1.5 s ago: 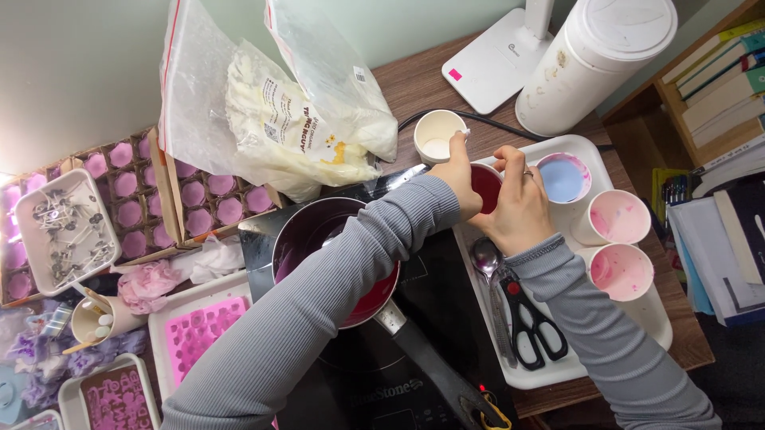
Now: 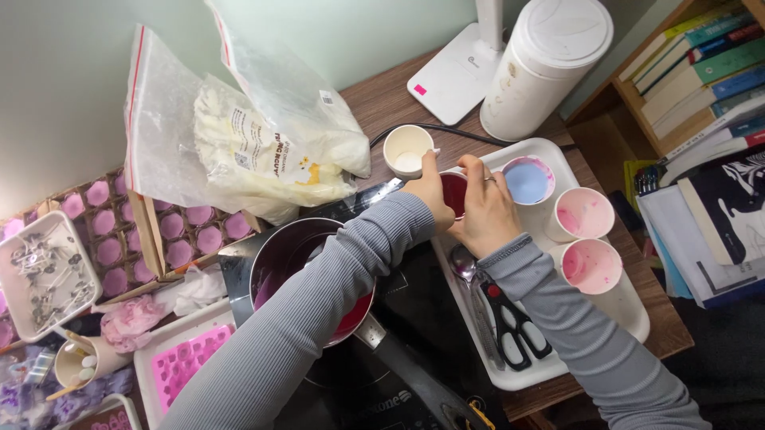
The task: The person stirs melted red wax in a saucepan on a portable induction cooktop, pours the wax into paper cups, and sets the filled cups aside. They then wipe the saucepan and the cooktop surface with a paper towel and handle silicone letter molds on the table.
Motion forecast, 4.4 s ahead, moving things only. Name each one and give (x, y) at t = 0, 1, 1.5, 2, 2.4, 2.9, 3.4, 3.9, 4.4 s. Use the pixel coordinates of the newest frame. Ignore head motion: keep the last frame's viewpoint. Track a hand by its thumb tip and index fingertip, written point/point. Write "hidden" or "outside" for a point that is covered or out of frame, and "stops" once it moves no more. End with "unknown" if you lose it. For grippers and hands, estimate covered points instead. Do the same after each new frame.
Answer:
steel saucepan with black handle: (311, 281) (311, 281) (311, 281) (311, 281) (311, 281) (311, 281) (305, 285) (298, 265) (309, 269)
pink-stained paper cup: (581, 215) (583, 209) (608, 214) (470, 322) outside (271, 429) (273, 401) (280, 385) (273, 381)
left hand: (449, 215)/(425, 149) (531, 250)/(551, 216) (535, 263)/(550, 166) (437, 358)/(429, 245) outside/(241, 401) outside/(208, 410) (296, 420)/(212, 385) (310, 404)/(225, 378) (298, 398)/(203, 386)
right hand: (436, 220)/(463, 160) (561, 234)/(615, 167) (574, 236)/(661, 158) (440, 385)/(520, 279) outside/(300, 429) (398, 371)/(403, 325) (398, 381)/(382, 352) (410, 382)/(390, 334) (444, 387)/(419, 325)

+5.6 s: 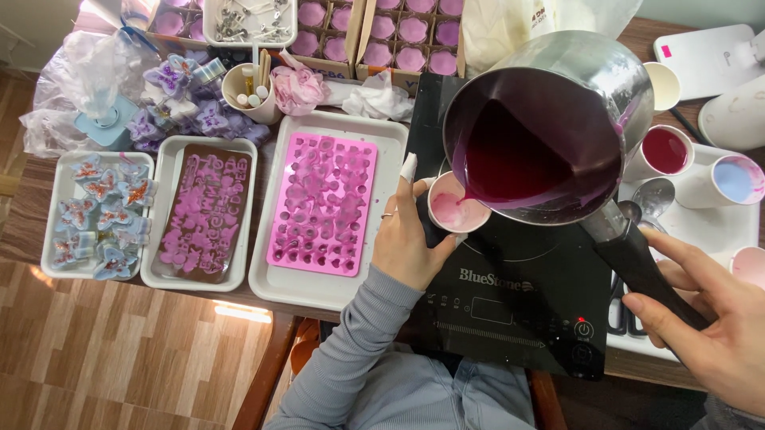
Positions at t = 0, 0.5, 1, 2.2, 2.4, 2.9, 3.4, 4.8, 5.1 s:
steel saucepan with black handle: (544, 131) (545, 128) (546, 124) (539, 130) (539, 130) (543, 126) (555, 120) (559, 128) (549, 128)
left hand: (456, 236)/(399, 166) (450, 241)/(395, 170) (449, 236)/(390, 167) (418, 225)/(380, 168) (417, 225)/(381, 168) (416, 226)/(382, 168) (409, 226)/(374, 168) (479, 225)/(421, 158) (482, 230)/(423, 155)
right hand: (634, 306)/(640, 233) (636, 305)/(647, 230) (638, 302)/(647, 230) (637, 311)/(648, 237) (635, 309)/(648, 236) (636, 307)/(644, 230) (649, 296)/(659, 227) (610, 260)/(579, 233) (598, 258)/(570, 230)

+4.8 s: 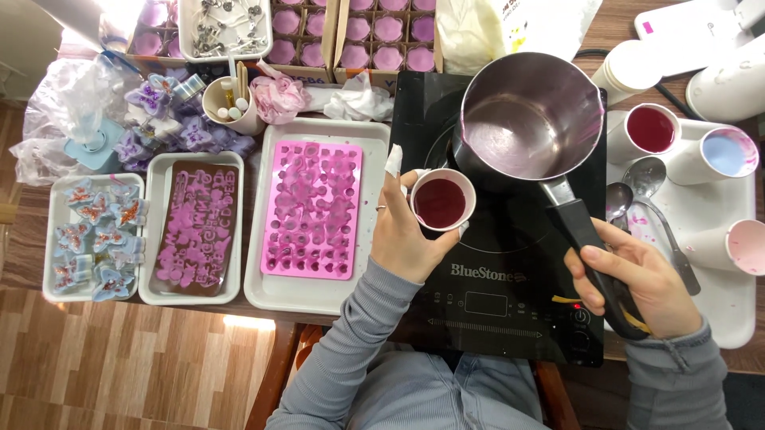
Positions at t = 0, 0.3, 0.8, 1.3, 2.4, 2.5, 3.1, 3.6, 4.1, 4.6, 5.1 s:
pink-stained paper cup: (442, 201) (444, 204) (456, 214) (546, 229) outside outside outside outside outside (754, 200) (749, 195)
left hand: (459, 224)/(391, 164) (460, 229)/(392, 160) (475, 243)/(398, 162) (559, 264)/(492, 154) outside (764, 255)/outside outside (729, 255)/outside (715, 236)/outside (695, 237)/(738, 161) (691, 236)/(725, 161)
right hand: (590, 249)/(561, 223) (578, 248)/(552, 221) (565, 254)/(546, 229) (566, 303)/(625, 186) (744, 269)/outside (757, 267)/outside outside outside (731, 219)/outside (696, 210)/outside (692, 203)/outside

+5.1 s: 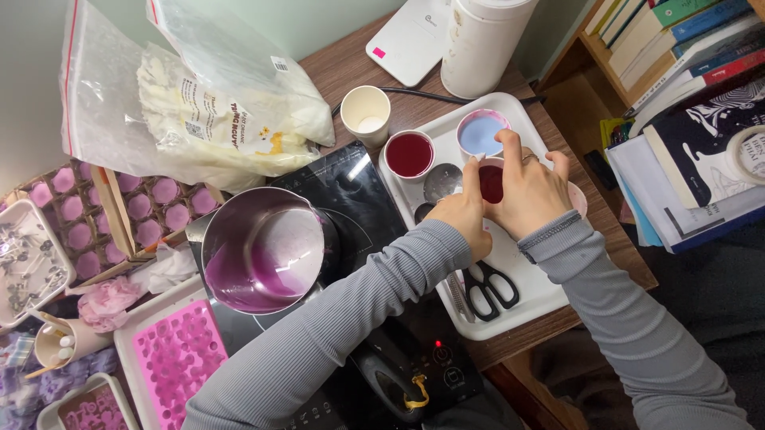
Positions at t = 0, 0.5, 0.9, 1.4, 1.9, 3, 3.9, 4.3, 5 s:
white paper towel: (166, 270) (166, 270) (166, 270) (166, 270) (166, 270) (166, 270) (152, 272) (177, 261) (145, 371)
left hand: (478, 237)/(466, 157) (478, 237)/(464, 162) (479, 237)/(467, 160) (478, 238)/(463, 160) (468, 238)/(459, 166) (195, 421)/(190, 401) (161, 318)/(148, 298) (168, 293)/(162, 279) (134, 383)/(107, 354)
right hand: (469, 203)/(502, 135) (467, 200)/(504, 133) (470, 192)/(501, 133) (464, 195)/(502, 133) (466, 200)/(500, 135) outside/(225, 403) (173, 324)/(161, 293) (191, 287)/(192, 268) (116, 399)/(100, 379)

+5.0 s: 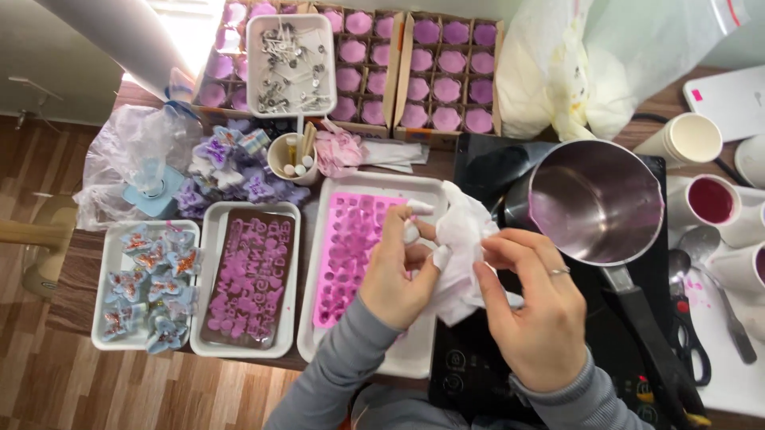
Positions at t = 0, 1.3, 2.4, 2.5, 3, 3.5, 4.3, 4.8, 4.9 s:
steel saucepan with black handle: (594, 204) (594, 204) (582, 174) (581, 161) (553, 160) (559, 173) (612, 207) (633, 185) (632, 190)
white paper towel: (460, 251) (523, 313) (594, 235) (562, 232) (566, 243) (530, 284) (659, 247) (558, 279) (566, 286)
left hand: (443, 255)/(426, 212) (638, 385)/(638, 374) (524, 353)/(529, 337) (522, 348)/(526, 332) (500, 339)/(507, 325) (502, 347)/(510, 330) (514, 385)/(526, 373) (526, 373)/(537, 361) (524, 372)/(535, 361)
right hand: (480, 266)/(491, 241) (548, 344)/(548, 301) (561, 261)/(570, 225) (538, 243)/(538, 214) (567, 274)/(568, 227) (531, 303)/(515, 267) (642, 223)/(605, 196) (647, 238)/(609, 212) (655, 247)/(616, 221)

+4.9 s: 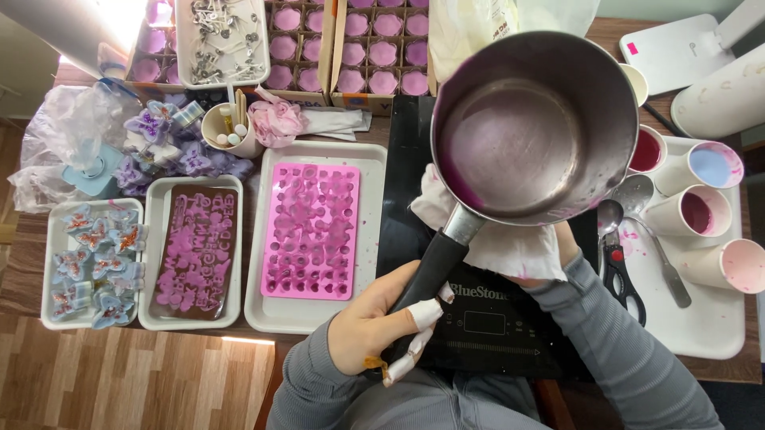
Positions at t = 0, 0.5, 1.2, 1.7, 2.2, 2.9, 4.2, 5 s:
steel saucepan with black handle: (533, 129) (498, 146) (484, 134) (433, 139) (403, 117) (386, 107) (396, 113) (445, 153)
white paper towel: (502, 239) (598, 204) (548, 233) (537, 181) (473, 242) (460, 196) (573, 217) (571, 241)
left hand: (432, 308)/(448, 299) (413, 315)/(430, 304) (414, 295)/(427, 286) (387, 285)/(400, 279) (368, 272)/(381, 263) (353, 267)/(369, 255) (363, 265)/(376, 253) (393, 283)/(406, 277)
right hand: (573, 190)/(541, 170) (606, 191)/(558, 170) (544, 211)/(518, 198) (583, 180)/(565, 150) (472, 246)/(434, 209) (432, 196)/(437, 158) (564, 229)/(536, 212) (604, 218)/(594, 217)

